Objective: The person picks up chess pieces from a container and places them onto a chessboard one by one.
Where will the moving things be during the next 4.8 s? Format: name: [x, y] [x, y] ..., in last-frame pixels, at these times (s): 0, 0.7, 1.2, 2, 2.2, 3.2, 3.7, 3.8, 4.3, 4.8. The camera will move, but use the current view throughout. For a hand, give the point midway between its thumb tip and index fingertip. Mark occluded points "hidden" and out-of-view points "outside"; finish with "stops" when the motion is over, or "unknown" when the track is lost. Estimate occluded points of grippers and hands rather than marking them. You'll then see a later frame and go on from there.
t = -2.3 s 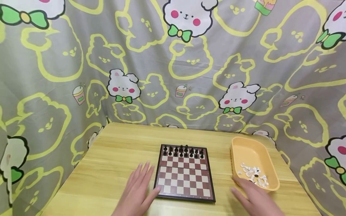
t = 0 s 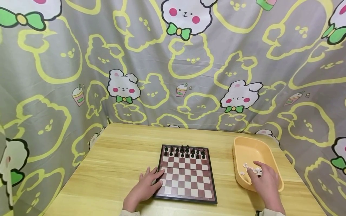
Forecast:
white chess piece: hidden hidden hidden [249, 172] [256, 171] [273, 167] [273, 167] [273, 167] [265, 164] [248, 163]
right hand: [253, 166] [246, 168] [247, 171] [253, 170] [258, 169] [278, 167] [279, 167] [278, 167] [270, 164] [253, 163]

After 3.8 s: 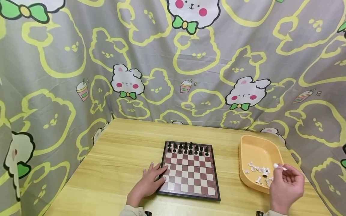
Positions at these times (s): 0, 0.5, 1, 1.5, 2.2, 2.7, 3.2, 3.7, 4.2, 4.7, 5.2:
white chess piece: [279, 167] [271, 164] [253, 162] [238, 161] [227, 160] [211, 165] [203, 173] [200, 176] [198, 184] stops
right hand: [285, 167] [276, 164] [258, 162] [242, 161] [230, 160] [213, 166] [203, 174] [200, 178] [197, 187] stops

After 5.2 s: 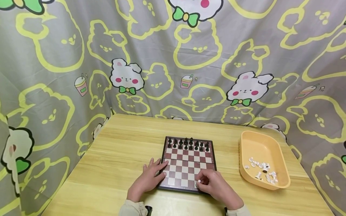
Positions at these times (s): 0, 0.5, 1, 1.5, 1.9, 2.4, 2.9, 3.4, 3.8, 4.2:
right hand: [197, 185] [197, 185] [199, 179] [249, 161] [258, 163] [251, 165] [249, 168] [249, 169] [251, 167] [251, 165]

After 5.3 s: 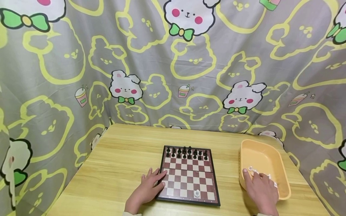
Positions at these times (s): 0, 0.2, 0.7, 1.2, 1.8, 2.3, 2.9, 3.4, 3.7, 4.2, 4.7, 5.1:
white chess piece: hidden hidden hidden hidden hidden hidden [260, 169] [269, 167] [275, 166] [276, 165] [261, 163] [242, 163]
right hand: [252, 172] [252, 171] [249, 170] [249, 170] [251, 172] [256, 170] [262, 170] [274, 166] [283, 168] [285, 168] [270, 167] [249, 167]

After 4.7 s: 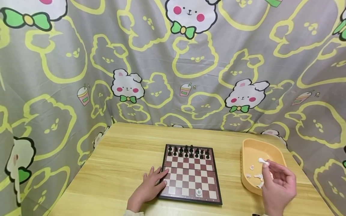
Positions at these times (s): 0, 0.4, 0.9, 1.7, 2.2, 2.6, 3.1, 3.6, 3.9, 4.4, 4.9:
white chess piece: [264, 162] [244, 162] [220, 173] [214, 191] stops
right hand: [273, 166] [251, 166] [223, 175] [214, 190] [213, 193] [212, 194] [215, 187] [249, 170] [264, 169] [265, 178] [264, 180]

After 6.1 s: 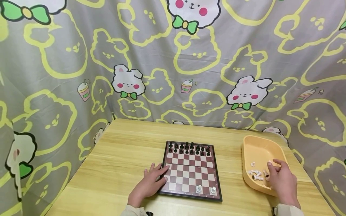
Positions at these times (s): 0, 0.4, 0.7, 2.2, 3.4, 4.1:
white chess piece: [271, 163] [276, 157] [273, 155] [256, 153] [217, 161] [193, 181]
right hand: [275, 162] [280, 158] [275, 155] [255, 154] [215, 164] [191, 183]

